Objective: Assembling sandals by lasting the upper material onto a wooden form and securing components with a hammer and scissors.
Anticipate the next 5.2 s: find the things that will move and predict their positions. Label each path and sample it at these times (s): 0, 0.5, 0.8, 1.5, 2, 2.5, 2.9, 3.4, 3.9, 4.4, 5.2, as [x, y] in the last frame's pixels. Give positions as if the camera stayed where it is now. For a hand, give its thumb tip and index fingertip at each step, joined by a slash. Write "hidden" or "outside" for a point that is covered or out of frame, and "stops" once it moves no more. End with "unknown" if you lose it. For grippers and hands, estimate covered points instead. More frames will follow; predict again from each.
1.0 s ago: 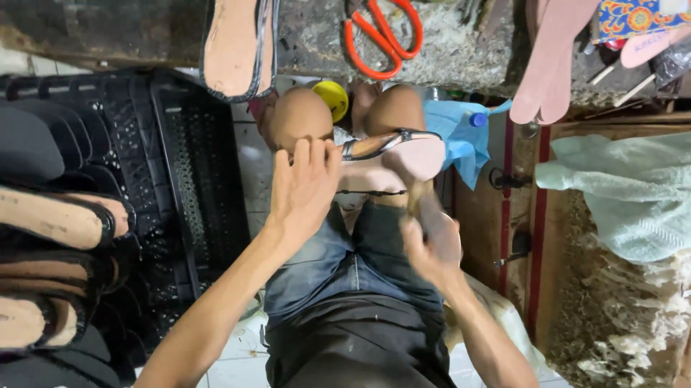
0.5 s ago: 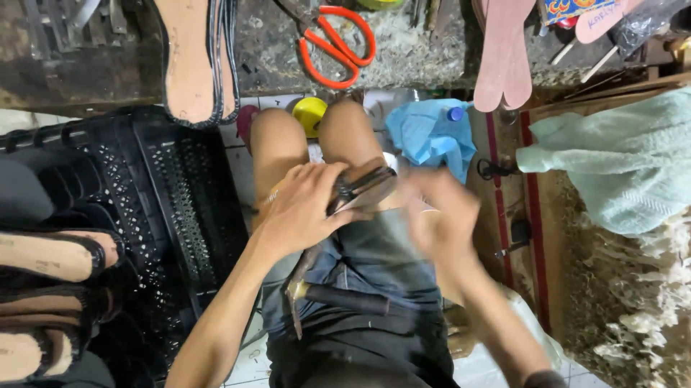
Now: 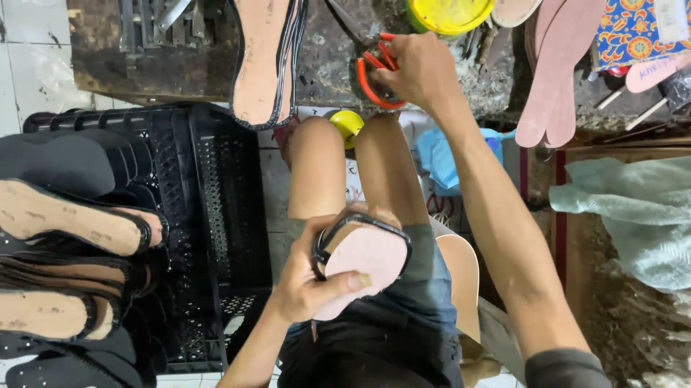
pink-soled sandal with black straps: [358, 264] [347, 254] [360, 266] [364, 269] [373, 283] [371, 285] [369, 285] [377, 286] [382, 283] [386, 267] [348, 241]
orange-handled scissors: [369, 54] [437, 290] [433, 314] [432, 316] [434, 298] [438, 301] [443, 298] [446, 293] [450, 285] [463, 280] [378, 55]
left hand: [362, 278]/[347, 222] [354, 249]/[336, 214] [367, 262]/[348, 227] [373, 272]/[349, 227] [389, 285]/[368, 243] [390, 289]/[371, 244] [395, 293]/[376, 251] [409, 294]/[386, 251] [416, 294]/[394, 250] [425, 281]/[406, 240] [360, 222]/[358, 209]
right hand: [378, 73]/[409, 75] [448, 325]/[418, 290] [440, 349]/[418, 315] [441, 352]/[423, 322] [444, 340]/[424, 310] [446, 334]/[432, 314] [446, 330]/[441, 309] [437, 321]/[447, 295] [440, 319]/[459, 292] [454, 317]/[483, 286] [388, 84]/[390, 70]

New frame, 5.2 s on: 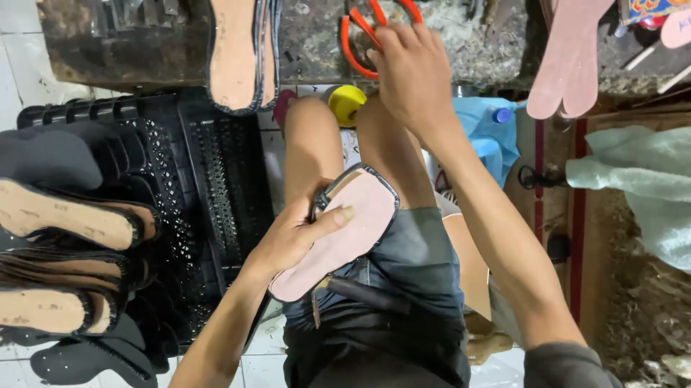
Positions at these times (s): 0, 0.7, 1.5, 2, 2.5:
pink-soled sandal with black straps: [337, 232] [356, 199] [377, 177] [396, 172] [402, 168]
hammer with dark handle: [350, 290] [350, 290] [490, 224] [487, 177] [512, 199]
left hand: [348, 212]/[348, 197] [407, 200]/[387, 171] [352, 175]/[377, 140] [373, 162]/[393, 131] [377, 170]/[404, 135]
right hand: [377, 57]/[379, 40] [377, 264]/[404, 231] [472, 247]/[456, 271] [484, 187]/[464, 214] [506, 214]/[484, 223]

